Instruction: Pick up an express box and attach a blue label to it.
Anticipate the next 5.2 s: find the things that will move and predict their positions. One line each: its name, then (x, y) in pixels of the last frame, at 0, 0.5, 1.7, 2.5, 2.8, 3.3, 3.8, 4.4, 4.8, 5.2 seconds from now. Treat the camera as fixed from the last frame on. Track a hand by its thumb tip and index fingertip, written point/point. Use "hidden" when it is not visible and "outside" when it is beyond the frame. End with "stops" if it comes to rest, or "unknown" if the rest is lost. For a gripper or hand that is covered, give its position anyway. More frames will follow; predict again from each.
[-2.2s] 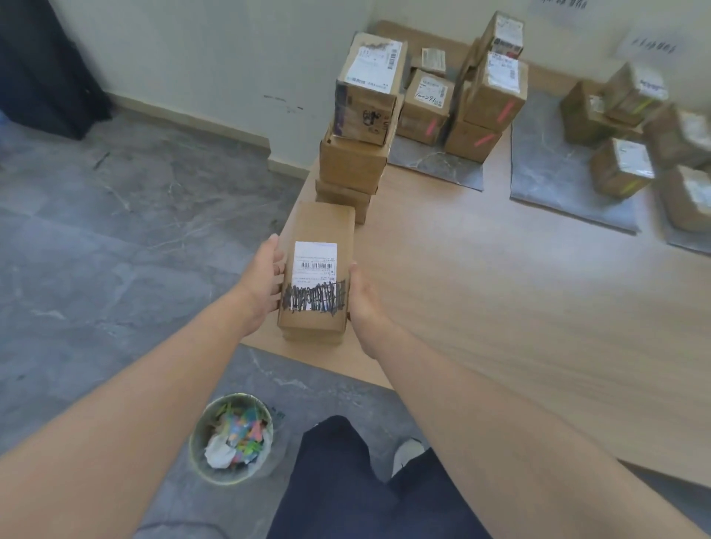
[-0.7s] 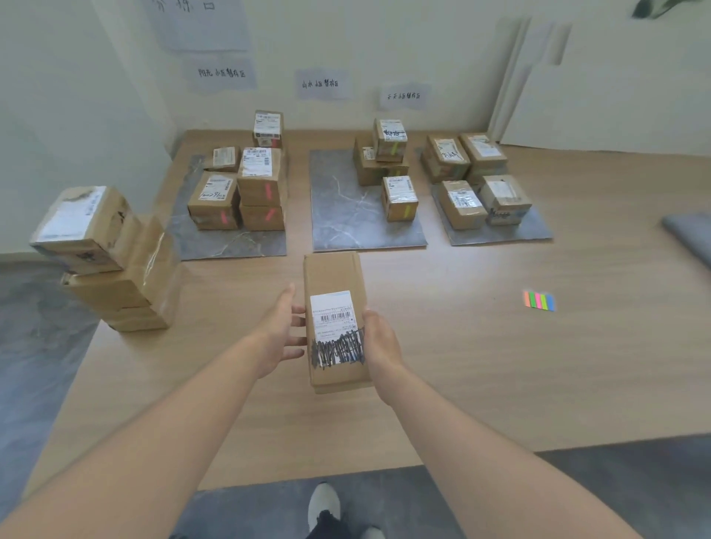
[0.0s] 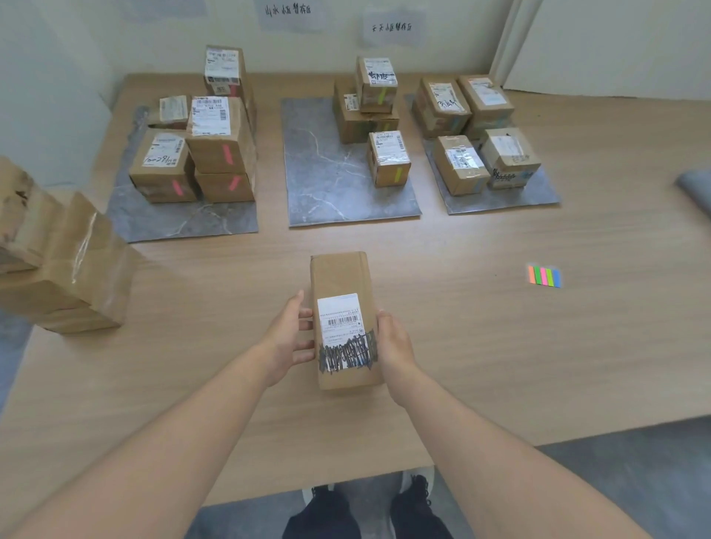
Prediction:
blue sticky label: hidden hidden (560, 278) (560, 278) (557, 274) (558, 273) (574, 273) (562, 259) (556, 256) (518, 265)
left hand: (303, 294)/(320, 315) (309, 300)/(319, 315) (523, 260)/(517, 267) (560, 283)/(554, 285) (553, 295)/(550, 279) (557, 304)/(559, 280) (564, 305)/(563, 279) (550, 263)/(547, 270) (547, 260)/(548, 264) (509, 263)/(511, 269)
right hand: (379, 310)/(364, 322) (387, 317)/(377, 326) (572, 283)/(558, 281) (559, 289)/(555, 277) (549, 288)/(552, 282) (555, 280)/(553, 280) (579, 274)/(579, 266) (563, 266)/(577, 261) (562, 273)/(569, 260) (532, 272)/(517, 261)

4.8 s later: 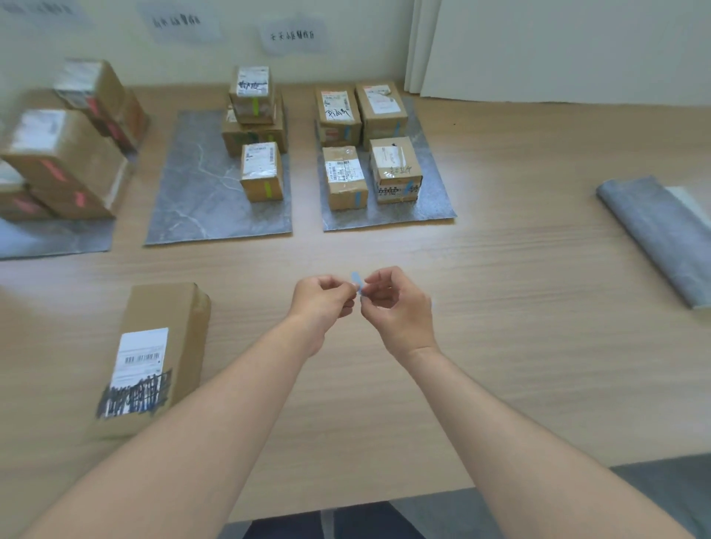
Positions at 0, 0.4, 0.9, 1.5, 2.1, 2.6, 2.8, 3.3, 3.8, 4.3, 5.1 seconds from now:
long cardboard box with black-scribbled shipping label: (152, 356) (152, 356) (152, 356) (152, 356) (152, 356) (152, 356) (152, 356) (155, 354) (148, 362) (77, 337) outside
blue sticky label: (357, 282) (280, 295) (134, 332) (102, 373) (119, 414) (132, 457) (145, 451) (136, 448) (128, 445) (34, 417) outside
left hand: (355, 287)/(353, 291) (275, 292)/(273, 300) (132, 328)/(127, 335) (95, 373)/(96, 376) (110, 416)/(110, 419) (125, 459)/(124, 464) (138, 450)/(138, 455) (135, 449)/(136, 457) (66, 415)/(99, 417) outside outside
right hand: (366, 303)/(370, 287) (314, 302)/(299, 289) (189, 329)/(179, 319) (156, 369)/(151, 361) (160, 400)/(146, 394) (158, 434)/(151, 417) (154, 445)/(152, 420) (163, 440)/(162, 433) (135, 407)/(167, 392) (54, 386)/(83, 364) outside

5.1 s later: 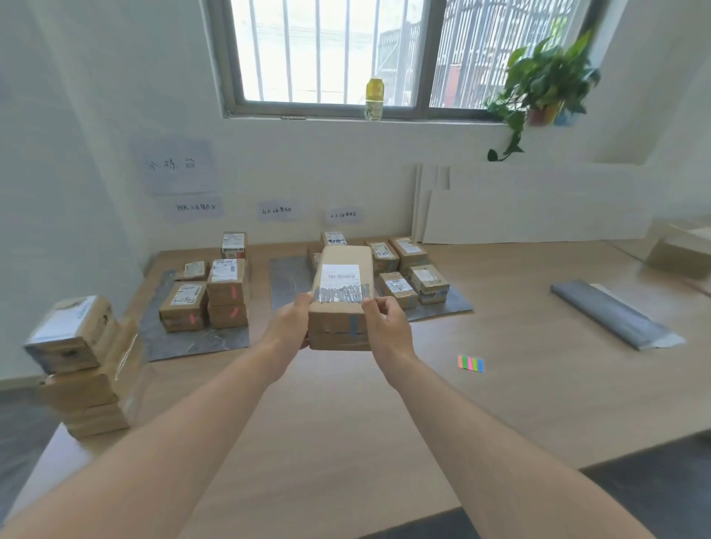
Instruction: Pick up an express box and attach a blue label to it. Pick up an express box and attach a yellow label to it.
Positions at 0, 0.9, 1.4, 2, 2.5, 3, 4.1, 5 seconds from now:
long cardboard box with black-scribbled shipping label: (342, 296) (430, 266) (415, 247) (391, 243) (385, 243) stops
blue sticky label: (354, 325) (464, 281) (438, 261) (410, 248) (402, 255) (402, 255) hidden hidden
left hand: (309, 293)/(325, 307) (436, 263)/(442, 270) (411, 248)/(421, 253) (391, 240)/(399, 246) (384, 240)/(379, 247) (394, 210)/(390, 211) (486, 219)/(465, 217) (133, 287)/(149, 272)
right hand: (368, 299)/(365, 304) (468, 265)/(464, 268) (439, 248)/(433, 245) (414, 240)/(408, 241) (411, 248)/(410, 248) (427, 215)/(418, 224) (508, 226)/(489, 226) (235, 283)/(213, 283)

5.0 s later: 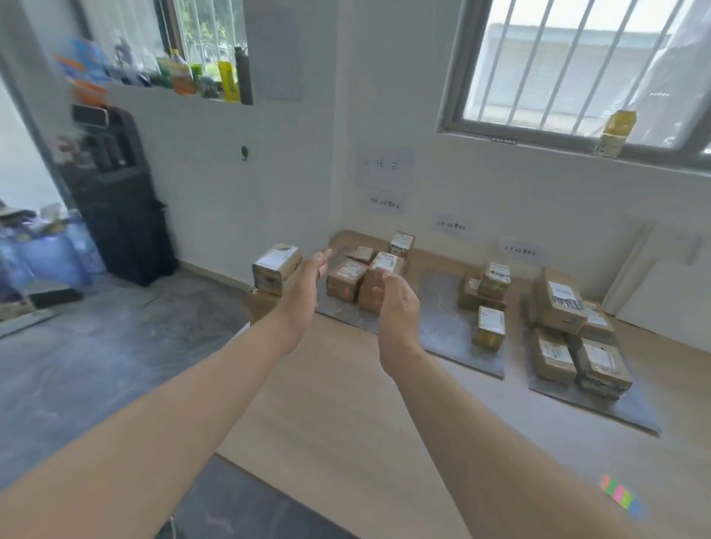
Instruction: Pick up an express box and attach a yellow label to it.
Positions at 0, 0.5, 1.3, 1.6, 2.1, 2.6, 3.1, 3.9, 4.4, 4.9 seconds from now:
small cardboard box with torn white shipping label: (277, 268) (277, 268) (274, 265) (274, 260) (300, 240) (373, 247) (415, 263) (470, 327) (478, 385) (461, 429)
left hand: (319, 254)/(332, 247) (256, 240)/(266, 241) (243, 243)/(261, 254) (244, 237)/(262, 250) (264, 215)/(284, 233) (335, 218)/(351, 244) (377, 232)/(392, 257) (442, 297)/(456, 319) (457, 359)/(470, 377) (443, 405)/(452, 422)
right hand: (384, 278)/(369, 271) (319, 259)/(310, 256) (277, 258)/(277, 258) (277, 255)/(277, 248) (304, 237)/(297, 231) (382, 242)/(381, 241) (432, 267)/(430, 262) (502, 330)/(486, 325) (511, 388)/(495, 389) (489, 431)/(474, 436)

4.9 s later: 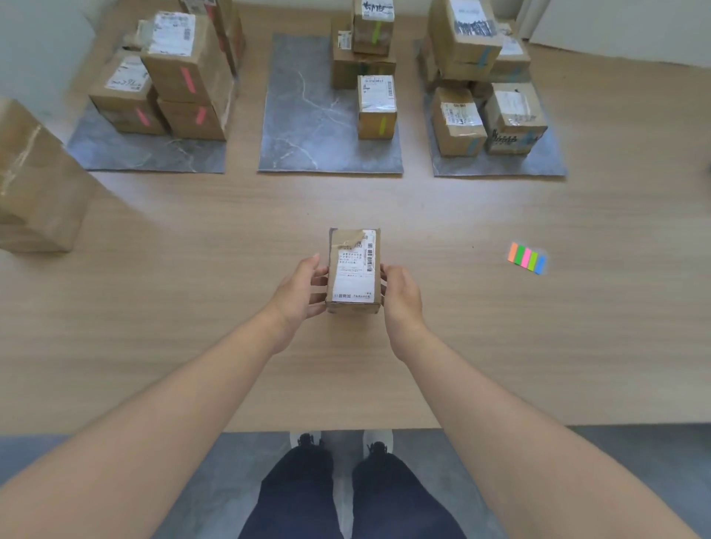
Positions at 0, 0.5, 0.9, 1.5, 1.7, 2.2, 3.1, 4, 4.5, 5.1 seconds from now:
pad of multicolored sticky tabs: (527, 258) (527, 258) (527, 258) (527, 258) (527, 258) (521, 260) (511, 263) (527, 257) stops
yellow sticky label: hidden hidden hidden hidden hidden (534, 262) (532, 263) (517, 239) (408, 300) (367, 326)
left hand: (316, 257)/(338, 270) (313, 264)/(327, 275) (360, 195)/(369, 205) (525, 218)/(523, 231) (548, 226)/(550, 238) (559, 242)/(559, 257) (542, 277)/(527, 271) (525, 248)/(520, 249) (406, 301)/(406, 304) (359, 325)/(366, 330)
right hand: (384, 269)/(369, 276) (389, 278)/(379, 279) (432, 234)/(421, 230) (557, 242)/(548, 239) (570, 256)/(563, 249) (532, 271)/(535, 260) (538, 260)/(533, 259) (521, 255)/(525, 252) (453, 301)/(441, 286) (381, 320)/(367, 301)

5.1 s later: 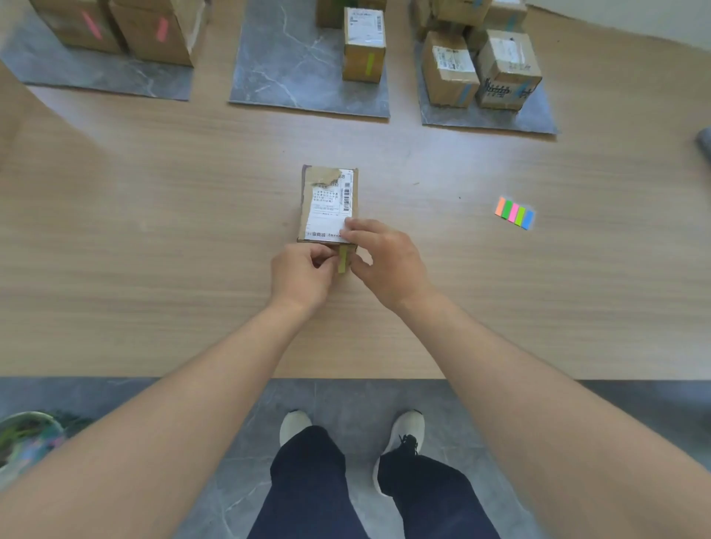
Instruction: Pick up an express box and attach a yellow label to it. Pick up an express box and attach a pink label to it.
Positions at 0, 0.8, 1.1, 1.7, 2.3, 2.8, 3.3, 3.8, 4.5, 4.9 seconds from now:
small cardboard box with torn white shipping label: (329, 209) (322, 211) (328, 193) outside outside outside outside outside outside outside
yellow sticky label: (342, 260) (338, 244) (336, 237) (347, 27) outside outside outside outside (385, 6) (385, 6)
left hand: (334, 259)/(341, 264) (278, 230)/(298, 220) (274, 201)/(306, 194) outside unknown
right hand: (358, 256)/(344, 234) (323, 243)/(349, 223) (353, 202)/(331, 207) outside outside outside outside outside outside outside

